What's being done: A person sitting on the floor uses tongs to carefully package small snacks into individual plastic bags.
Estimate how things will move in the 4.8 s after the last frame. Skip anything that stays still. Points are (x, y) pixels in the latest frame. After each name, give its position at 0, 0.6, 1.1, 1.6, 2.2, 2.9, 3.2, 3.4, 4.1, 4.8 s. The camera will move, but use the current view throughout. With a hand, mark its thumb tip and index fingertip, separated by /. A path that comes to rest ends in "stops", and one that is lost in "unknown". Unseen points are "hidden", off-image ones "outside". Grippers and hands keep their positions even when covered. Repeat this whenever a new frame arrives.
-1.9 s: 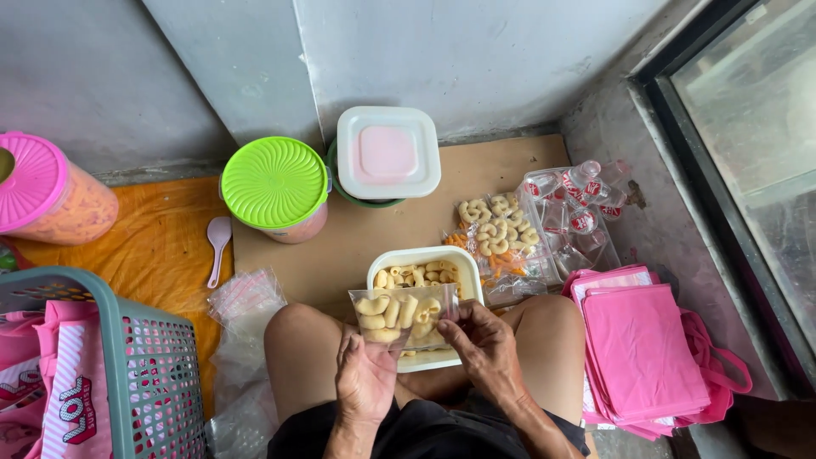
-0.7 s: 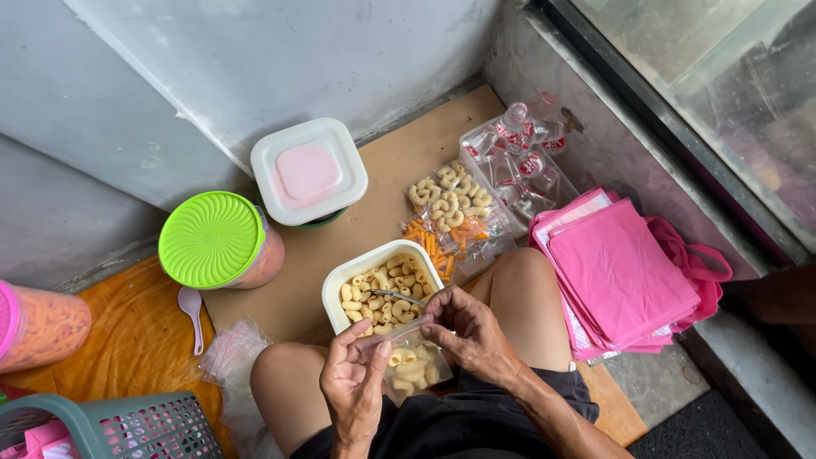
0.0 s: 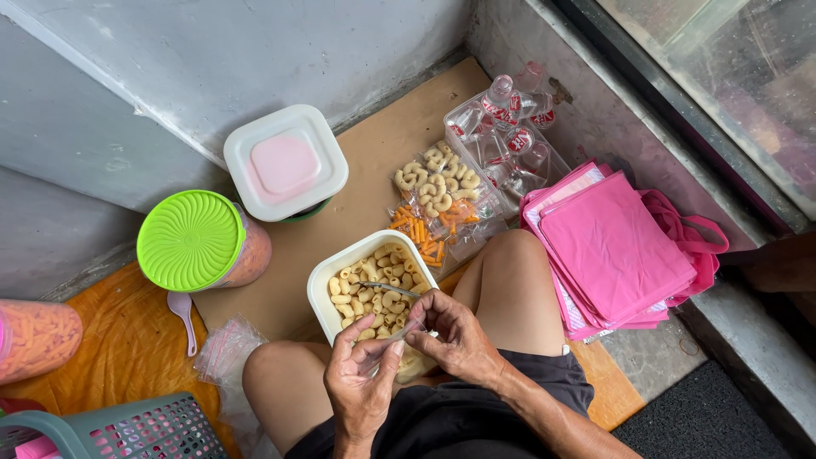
clear bag of macaroni-shaped snacks: (405, 357) (403, 352) (404, 351) (406, 374) (413, 386) (431, 366) (452, 244) (454, 178) (460, 183) (460, 183)
metal tongs: (389, 288) (389, 288) (389, 288) (389, 288) (389, 288) (389, 288) (389, 288) (389, 288) (399, 303) (468, 309)
left hand: (399, 347)/(374, 316) (399, 347)/(367, 309) (383, 350)/(354, 316) (399, 386)/(378, 343) (397, 372)/(395, 358) (408, 354)/(411, 346) (322, 341)/(308, 328) (342, 353)/(317, 342) (313, 318)/(304, 313) (264, 209)/(254, 205)
right hand: (407, 334)/(411, 325) (403, 332)/(410, 326) (416, 322)/(432, 317) (403, 393)/(403, 372) (423, 376)/(426, 379) (442, 365)/(459, 370) (483, 241)/(482, 244) (480, 199)/(479, 185) (409, 287)/(418, 263) (494, 324)/(504, 314)

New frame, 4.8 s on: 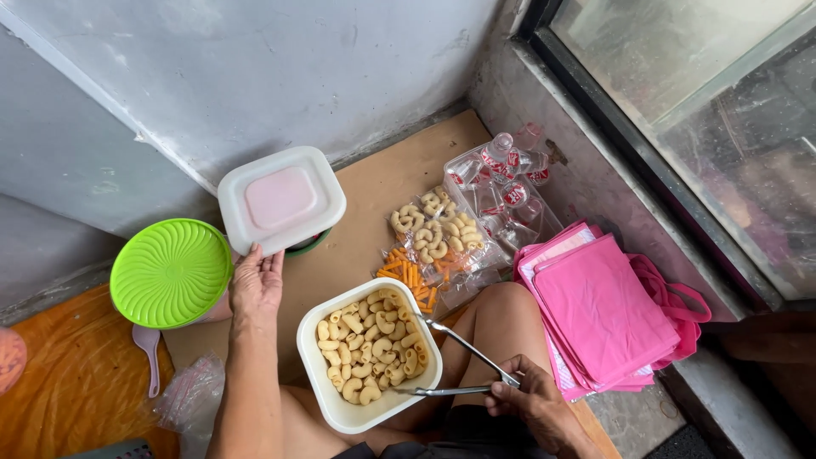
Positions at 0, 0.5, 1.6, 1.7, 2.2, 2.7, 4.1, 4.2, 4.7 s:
metal tongs: (467, 367) (516, 325) (411, 304) (411, 303) (388, 316) (368, 350) (302, 424) (307, 423) (346, 400)
white square lid: (281, 200) (322, 364) (369, 351) (368, 349) (365, 350) (366, 351) (366, 129) stops
white square snack container: (369, 353) (369, 353) (369, 363) (368, 359) (364, 357) (366, 358) (369, 163) stops
left hand: (259, 244)/(248, 238) (314, 441)/(294, 426) (326, 382)/(324, 383) (325, 378)/(321, 377) (322, 378)/(314, 384) (314, 384)/(311, 379) (271, 440)/(289, 455) (267, 440)/(277, 428) (309, 398)/(316, 398)
right hand: (493, 386)/(502, 375) (498, 385)/(501, 363) (415, 335)/(427, 314) (414, 333)/(425, 312) (420, 337)/(432, 327) (416, 330)/(432, 336) (372, 164)/(377, 172) (364, 171)/(375, 183) (355, 452)/(363, 364)

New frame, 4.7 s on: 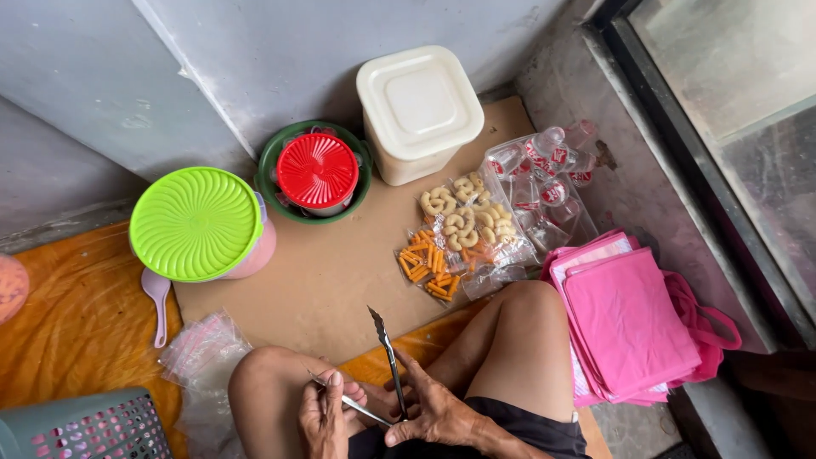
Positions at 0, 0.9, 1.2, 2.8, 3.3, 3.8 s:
metal tongs: (372, 382) (420, 96) (420, 104) stops
pink printed gift bag: (630, 323) (630, 323) (630, 323) (631, 320) (464, 353) (437, 359)
left hand: (334, 376)/(337, 375) (310, 381)/(251, 368) (310, 378)/(262, 357) unknown
right hand: (386, 439)/(393, 347) (435, 145)/(445, 126) (453, 182)/(464, 164) (673, 308)/(678, 309) (496, 388)/(484, 376) (510, 355)/(506, 362)

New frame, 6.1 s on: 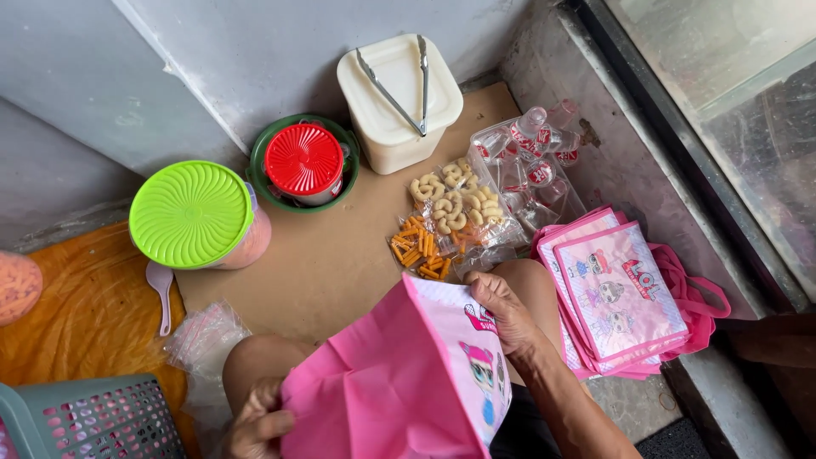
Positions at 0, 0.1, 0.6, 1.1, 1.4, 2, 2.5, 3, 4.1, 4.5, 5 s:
pink printed gift bag: (395, 376) (398, 373) (350, 294) (345, 295) (367, 303) (365, 310) (370, 305) (365, 301) (347, 303) (348, 305) (342, 293)
small clear water bottle: hidden hidden hidden hidden hidden hidden (544, 146) (364, 289) (338, 292) (343, 291) (340, 267)
left hand: (292, 419)/(295, 411) (323, 398)/(335, 389) (274, 346)/(294, 331) (305, 318)/(300, 305) (340, 338)/(322, 303) (345, 347)/(328, 307) (352, 337)/(334, 298) (347, 338)/(324, 292) (330, 339)/(303, 299) (331, 345)/(307, 302) (331, 334)/(336, 315)
right hand: (472, 285)/(476, 299) (463, 303)/(458, 314) (418, 289)/(415, 292) (420, 294)/(403, 289) (429, 295)/(419, 292) (557, 148)/(560, 126) (543, 158)/(557, 138) (371, 289)/(366, 267) (380, 354)/(376, 336) (344, 324)/(348, 327) (460, 228)/(483, 201)

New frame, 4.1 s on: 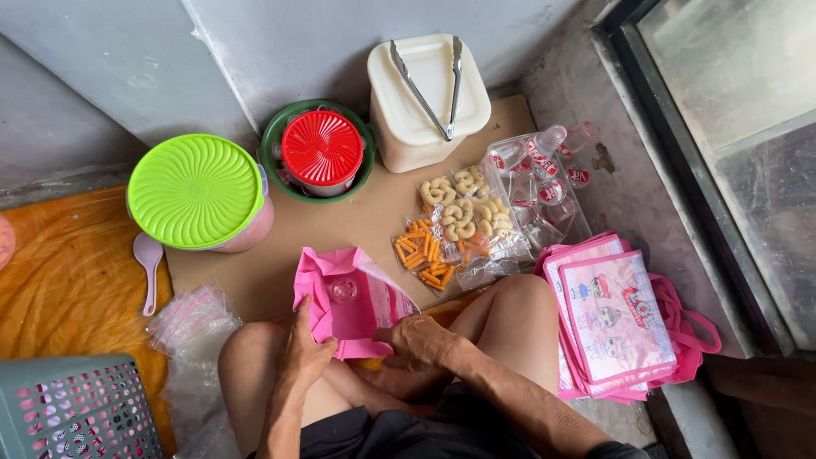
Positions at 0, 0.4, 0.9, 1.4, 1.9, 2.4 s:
clear bag of macaroni-shaped snacks: (492, 217) (492, 217) (492, 217) (496, 211) (348, 310) (364, 308)
small clear water bottle: (342, 291) (346, 290) (344, 265) stops
left hand: (330, 339)/(304, 294) (330, 345)/(307, 298) (329, 333)/(336, 314) (342, 353)/(322, 318) (345, 351)/(311, 316) (340, 350)/(315, 310)
right hand: (382, 360)/(378, 340) (344, 324)/(347, 327) (471, 239)/(498, 214) (527, 229)/(520, 225) (363, 295)/(368, 299) (410, 248)/(411, 238)

